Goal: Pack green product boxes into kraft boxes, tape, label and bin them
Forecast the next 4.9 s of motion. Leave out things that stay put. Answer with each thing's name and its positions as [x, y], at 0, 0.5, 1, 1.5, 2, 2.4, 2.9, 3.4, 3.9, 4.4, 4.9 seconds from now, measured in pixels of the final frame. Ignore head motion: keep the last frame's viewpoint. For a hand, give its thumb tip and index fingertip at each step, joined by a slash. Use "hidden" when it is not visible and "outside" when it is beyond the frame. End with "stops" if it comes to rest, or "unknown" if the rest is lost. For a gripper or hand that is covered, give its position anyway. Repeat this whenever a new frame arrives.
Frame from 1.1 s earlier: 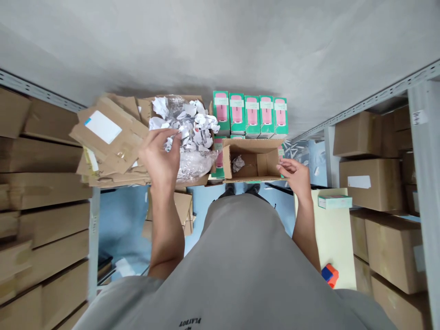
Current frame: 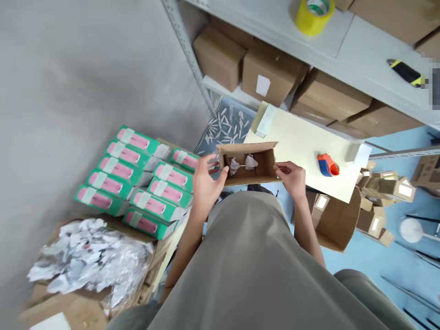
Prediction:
small kraft shipping box: [247, 163] [303, 141] [303, 142] [311, 139] [301, 147] [304, 144] stops
green product box: [264, 120] [264, 120] [266, 118] [269, 111] [311, 141] [289, 128] [284, 121] [295, 136] [298, 146] [292, 149] [293, 147]
crumpled white paper wad: [234, 166] [285, 142] [285, 145] [285, 145] [285, 145] [285, 145] hidden hidden hidden hidden hidden
crumpled white paper wad: [251, 162] [300, 144] [299, 147] [299, 147] [299, 147] [298, 148] [298, 148] [297, 149] hidden hidden hidden
left hand: [226, 168]/[217, 156] [276, 139]/[277, 133] [270, 131]/[260, 121] [272, 126]/[265, 120] [296, 148]/[300, 134] [281, 141]/[277, 128] [282, 137]/[276, 127] [283, 144]/[285, 130] [282, 144]/[293, 136] [283, 145]/[288, 143] [275, 139]/[275, 139]
right hand: [274, 166]/[274, 166] [311, 150]/[310, 155] [312, 153]/[310, 157] [316, 152]/[311, 153] [307, 157]/[305, 153] [295, 153]/[291, 148] [281, 148]/[279, 148] [305, 154]/[308, 143] [308, 156]/[311, 141] [303, 159]/[301, 149] [308, 158]/[305, 161]

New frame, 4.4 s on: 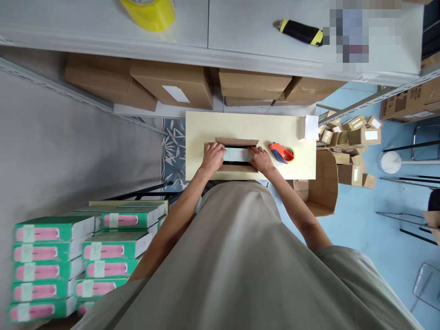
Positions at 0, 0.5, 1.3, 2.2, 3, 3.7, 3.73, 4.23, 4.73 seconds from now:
small kraft shipping box: [236, 155] [234, 155] [36, 319] outside outside outside outside outside outside
green product box: [237, 155] [235, 155] [81, 277] [81, 313] [72, 313] [73, 320] [73, 320] [75, 316] outside
crumpled white paper wad: hidden hidden hidden outside outside outside outside outside [129, 271]
crumpled white paper wad: hidden hidden hidden hidden hidden outside outside outside [75, 320]
left hand: [222, 158]/[228, 153] [209, 158]/[208, 158] outside outside outside outside outside outside outside
right hand: [252, 161]/[247, 151] [255, 160]/[254, 163] [125, 235]/[142, 227] [67, 312]/[93, 286] [71, 306]/[92, 286] [71, 307]/[91, 287] [71, 307]/[91, 288] [78, 300]/[95, 284] [85, 292]/[96, 285]

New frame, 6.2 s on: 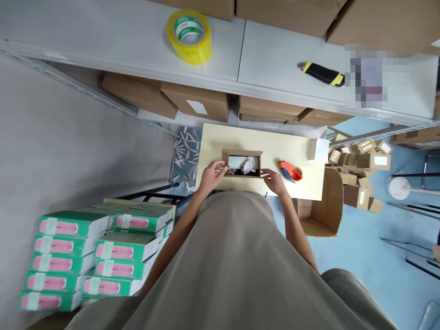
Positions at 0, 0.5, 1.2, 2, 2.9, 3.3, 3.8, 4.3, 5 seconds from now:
small kraft shipping box: [243, 164] [243, 165] [243, 166] [237, 166] [231, 166] [231, 166] [231, 166] [235, 167] [242, 165]
orange and blue tape dispenser: [290, 171] [290, 171] [291, 170] [247, 162] [242, 169] [237, 167] [247, 165] [244, 167] [292, 170]
left hand: [226, 169]/[225, 165] [229, 170]/[231, 154] [230, 169]/[232, 163] [230, 170]/[235, 163] [230, 164]/[230, 167] [223, 161]/[223, 164] [212, 158]/[210, 162] [221, 159]/[218, 156] [225, 155]/[226, 151]
right hand: [263, 178]/[259, 171] [258, 168]/[255, 155] [287, 176]/[289, 175] [249, 174]/[248, 168] [243, 177]/[246, 173] [235, 171]/[245, 170] [241, 168]/[253, 169] [237, 170]/[250, 170] [284, 176]/[294, 175]

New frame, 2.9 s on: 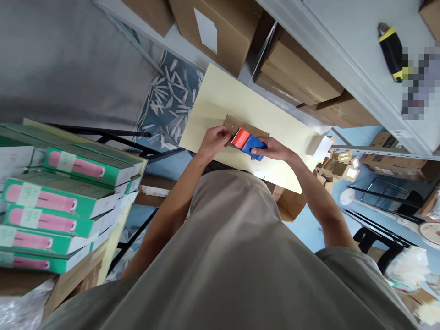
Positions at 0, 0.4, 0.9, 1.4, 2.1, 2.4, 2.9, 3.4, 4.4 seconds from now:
small kraft shipping box: [244, 135] [244, 135] [244, 135] [241, 137] [246, 138] [246, 139] [260, 144] [260, 144] [248, 139]
orange and blue tape dispenser: [248, 143] [245, 138] [254, 140] [250, 141] [296, 160] [277, 156] [293, 115] outside outside
left hand: [235, 131]/[233, 135] [227, 125]/[225, 128] [211, 116]/[208, 121] [223, 122]/[218, 116] [230, 119]/[229, 115] [231, 119]/[229, 115] [268, 102]/[270, 102] [299, 77]/[309, 57] [225, 129]/[224, 125]
right hand: [251, 152]/[250, 149] [247, 142]/[252, 145] [251, 140]/[259, 147] [245, 141]/[256, 146] [291, 165]/[298, 167] [272, 157]/[280, 159] [296, 122]/[305, 121] [350, 0]/outside [259, 149]/[258, 149]

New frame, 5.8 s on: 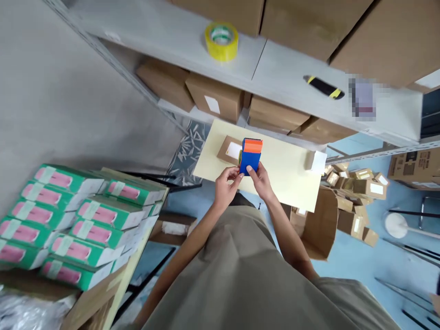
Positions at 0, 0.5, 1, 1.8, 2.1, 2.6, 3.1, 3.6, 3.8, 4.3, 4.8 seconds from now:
small kraft shipping box: [232, 151] [232, 151] [232, 151] [232, 151] [232, 151] [240, 145] [241, 147] [242, 154] [242, 157] [242, 155] [238, 159]
orange and blue tape dispenser: [251, 156] [249, 214] [251, 208] [267, 182] [265, 182] [255, 186] [273, 163] [243, 175] [241, 179] [283, 179] [260, 168]
left hand: [243, 173]/[240, 171] [238, 206]/[238, 203] [241, 198]/[239, 199] [231, 169]/[231, 169] [230, 166]/[229, 164] [242, 152]/[233, 147] [242, 153]/[235, 149] unknown
right hand: [248, 165]/[246, 165] [251, 226]/[256, 223] [253, 216]/[260, 212] [262, 186]/[267, 183] [259, 185]/[264, 184] [252, 189]/[256, 189] [273, 167]/[274, 167] [251, 177]/[246, 176] [247, 184]/[243, 181] [281, 181]/[283, 179] [260, 171]/[262, 167]

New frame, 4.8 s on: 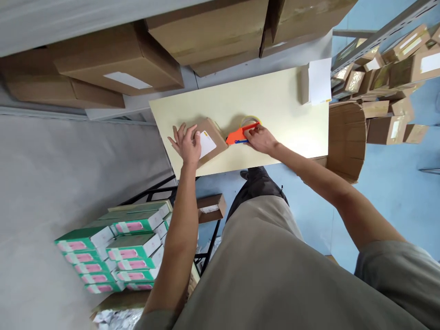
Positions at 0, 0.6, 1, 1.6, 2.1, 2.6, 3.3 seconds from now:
small kraft shipping box: [206, 142] [196, 146] [200, 145] [197, 144] [198, 142] [187, 149] [197, 144]
orange and blue tape dispenser: [243, 133] [253, 152] [240, 143] [244, 146] [250, 150] [227, 113] outside
left hand: [198, 133]/[197, 127] [223, 149]/[213, 135] [227, 157]/[221, 141] [225, 152]/[221, 137] [223, 156]/[222, 141] [211, 146]/[207, 131] [184, 115]/[169, 103]
right hand: [242, 141]/[243, 131] [256, 157]/[252, 153] [240, 149]/[244, 143] [235, 150]/[242, 148] [237, 157]/[245, 154] [209, 122]/[227, 117] outside

